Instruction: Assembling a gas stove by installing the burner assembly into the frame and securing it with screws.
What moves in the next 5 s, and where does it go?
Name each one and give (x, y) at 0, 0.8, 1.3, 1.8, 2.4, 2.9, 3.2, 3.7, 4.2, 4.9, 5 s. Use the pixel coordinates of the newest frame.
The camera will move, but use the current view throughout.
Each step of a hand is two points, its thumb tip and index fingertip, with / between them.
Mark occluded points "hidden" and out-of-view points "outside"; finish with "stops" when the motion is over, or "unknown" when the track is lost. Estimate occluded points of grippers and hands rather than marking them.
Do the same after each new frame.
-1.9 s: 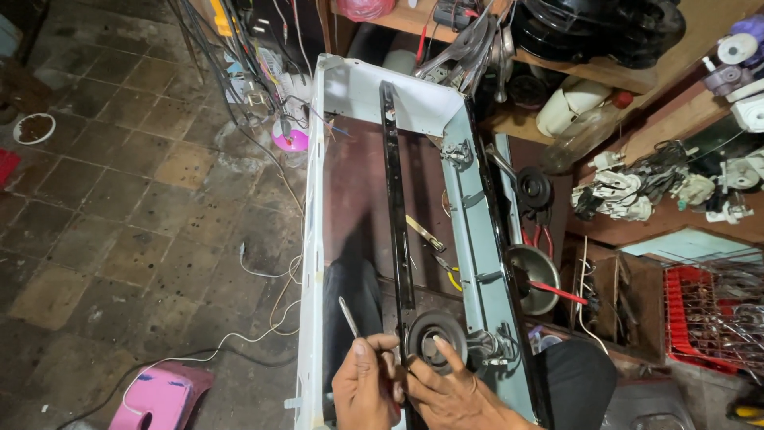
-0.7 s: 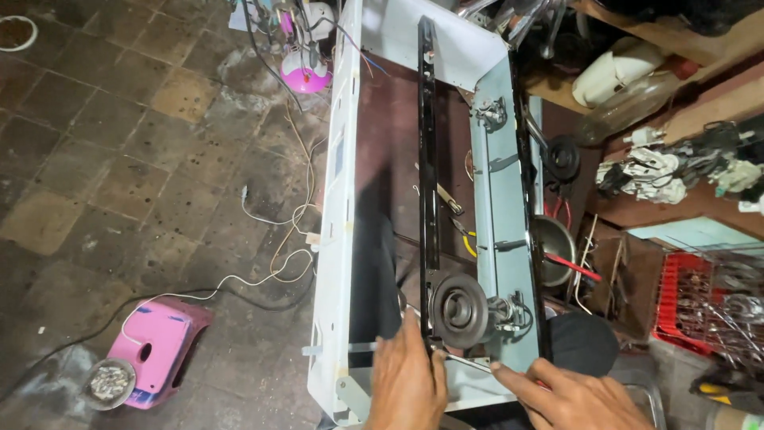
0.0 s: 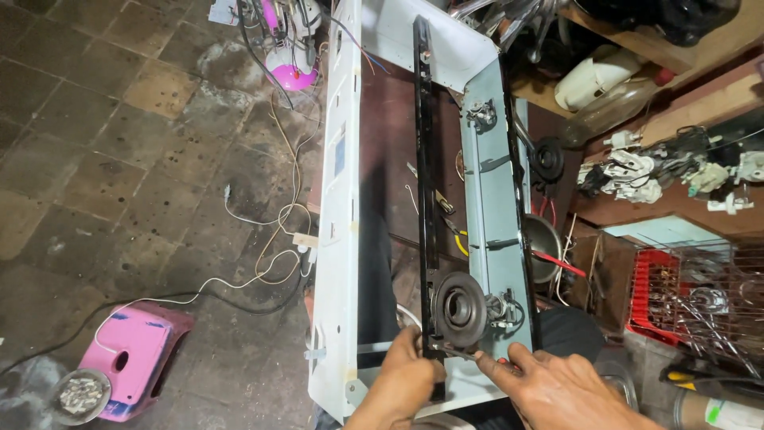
red-handled screwdriver: (492, 361) (482, 366) (479, 362) (473, 362) (475, 363) (478, 362) (481, 362) (480, 364) (478, 364) (481, 367) (483, 358)
left hand: (441, 369)/(434, 328) (409, 325)/(429, 327) stops
right hand: (509, 415)/(478, 355) (486, 385)/(494, 362) (479, 359)/(506, 379) (478, 360)/(491, 347) (486, 395)/(480, 351) (501, 389)/(494, 356) (485, 361)/(499, 353) (498, 391)/(496, 366) (490, 396)/(493, 364) (485, 377)/(502, 377) (485, 354)/(507, 380)

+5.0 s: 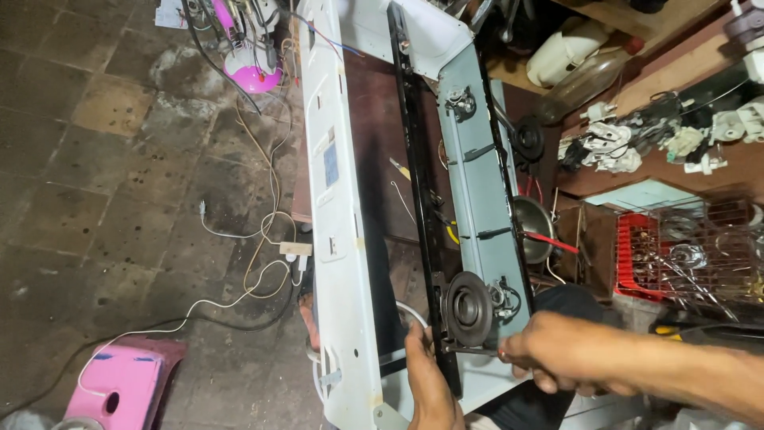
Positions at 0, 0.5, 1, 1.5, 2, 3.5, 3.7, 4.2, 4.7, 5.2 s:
white and black gas stove frame: (417, 205) (415, 205) (416, 208) (415, 211) (411, 211) (414, 206) (428, 199) (414, 185) (405, 188) (379, 198)
red-handled screwdriver: (500, 354) (499, 359) (498, 360) (497, 360) (489, 362) (538, 240) (527, 210) (509, 197) (517, 192) (525, 217)
round gas burner with metal tube: (467, 308) (466, 309) (468, 309) (468, 309) (464, 310) (453, 299) (469, 302) (453, 286) (421, 303) (376, 326)
left hand: (414, 325)/(443, 314) (410, 325)/(442, 315) (413, 324)/(442, 317) (415, 326)/(448, 316) (416, 321)/(444, 316) (437, 221)/(392, 187) (407, 159)/(394, 121) (448, 159)/(404, 160) (428, 162)/(415, 180) (409, 163)/(387, 185)
right hand: (502, 349)/(527, 373) (503, 351)/(524, 370) (504, 353)/(515, 371) (506, 363)/(523, 369) (499, 382)/(475, 350) (522, 248)/(534, 241) (502, 222)/(532, 196) (502, 215)/(514, 196) (509, 220)/(518, 196) (515, 249)/(532, 240)

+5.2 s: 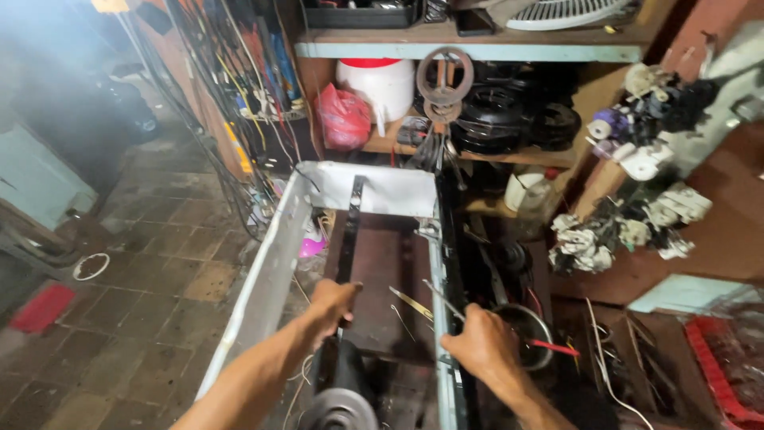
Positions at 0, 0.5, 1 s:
white and black gas stove frame: (338, 308) (292, 325) (239, 356)
red-handled screwdriver: (454, 311) (415, 382) hidden
round gas burner with metal tube: (339, 416) outside hidden
left hand: (360, 282)/(350, 300) (332, 298)/(312, 314) (285, 343)/(274, 352)
right hand: (449, 338)/(469, 330) (397, 398)/(433, 394) (430, 412)/(416, 386)

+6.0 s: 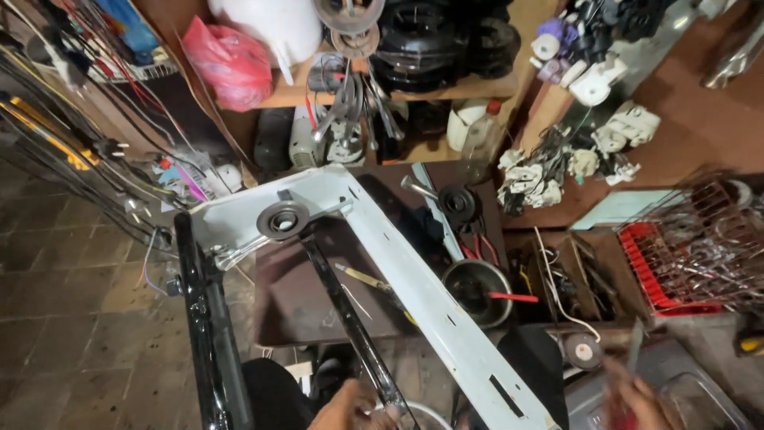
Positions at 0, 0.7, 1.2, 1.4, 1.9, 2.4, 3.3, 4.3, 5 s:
white and black gas stove frame: (358, 334) (318, 315) (318, 312) (318, 311) (319, 308) (327, 328) (332, 355) stops
round gas burner with metal tube: (283, 221) (260, 233) (258, 232) (257, 232) (255, 231) (257, 232) (256, 239) stops
round gas burner with metal tube: (457, 203) (457, 203) (457, 203) (457, 203) (455, 202) (468, 218) (387, 340) (366, 327) (370, 340)
left hand: (398, 406)/(377, 391) (330, 347)/(346, 339) unknown
right hand: (608, 390)/(598, 360) (414, 243)/(408, 246) (390, 239)/(390, 240) (392, 233)/(387, 224) (440, 218)/(462, 188) (460, 209)/(475, 198) (403, 385)/(375, 300) (399, 382)/(372, 274) (403, 391)/(406, 299)

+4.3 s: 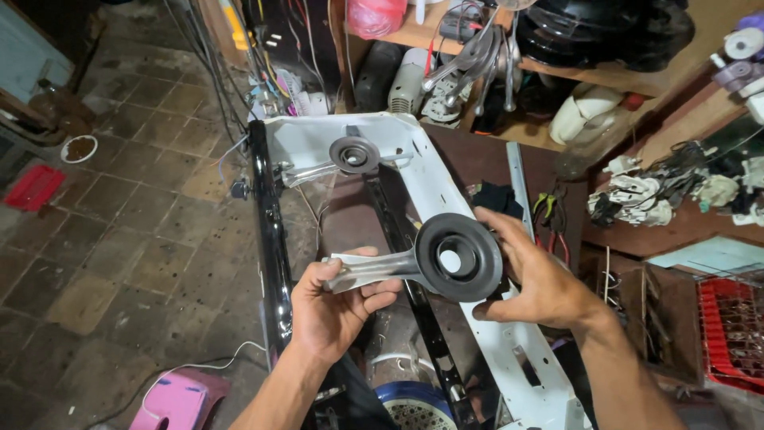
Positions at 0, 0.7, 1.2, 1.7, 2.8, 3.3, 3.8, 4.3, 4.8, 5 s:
round gas burner with metal tube: (457, 257) (459, 270) (468, 309) (466, 362) (461, 385) (447, 376) (442, 373) (443, 379) stops
small flat metal bracket: hidden hidden hidden (480, 362) (476, 382) (466, 376) (462, 371) (460, 380) (464, 385) (465, 388)
left hand: (339, 266)/(376, 252) (347, 286)/(378, 262) (350, 309)/(376, 287) (247, 347)/(256, 330) outside outside/(336, 396) outside/(338, 401) outside/(345, 421) outside/(341, 403) outside/(341, 401)
right hand: (477, 314)/(477, 212) (476, 324)/(503, 245) (464, 365)/(474, 263) (472, 415)/(462, 318) outside/(456, 340) outside/(445, 332) outside/(441, 333) outside/(439, 337) outside/(442, 343) outside/(444, 345)

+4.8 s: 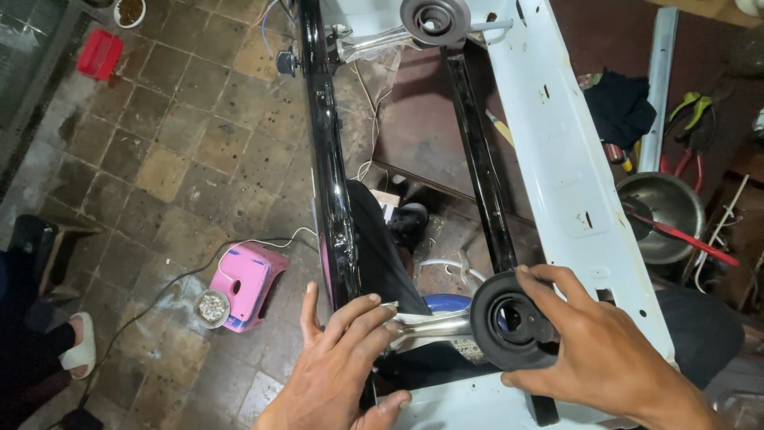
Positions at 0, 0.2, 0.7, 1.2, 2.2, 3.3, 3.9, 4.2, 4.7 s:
small flat metal bracket: (538, 326) (537, 329) (533, 327) (557, 332) (617, 310) (537, 276) (559, 292) hidden hidden
left hand: (408, 397)/(397, 331) (407, 399)/(396, 328) (446, 386)/(437, 319) (510, 310)/(497, 278) (550, 306)/(537, 300) (548, 306)/(524, 289) (552, 305)/(527, 291) (552, 307)/(528, 293) (558, 309)/(541, 297)
right hand: (508, 382)/(517, 275) (505, 384)/(518, 277) (500, 377)/(507, 267) (502, 372)/(533, 256) (622, 306)/(608, 285) (557, 288)/(540, 273) (563, 321)/(537, 272) (568, 354)/(537, 272) (564, 348)/(535, 273)

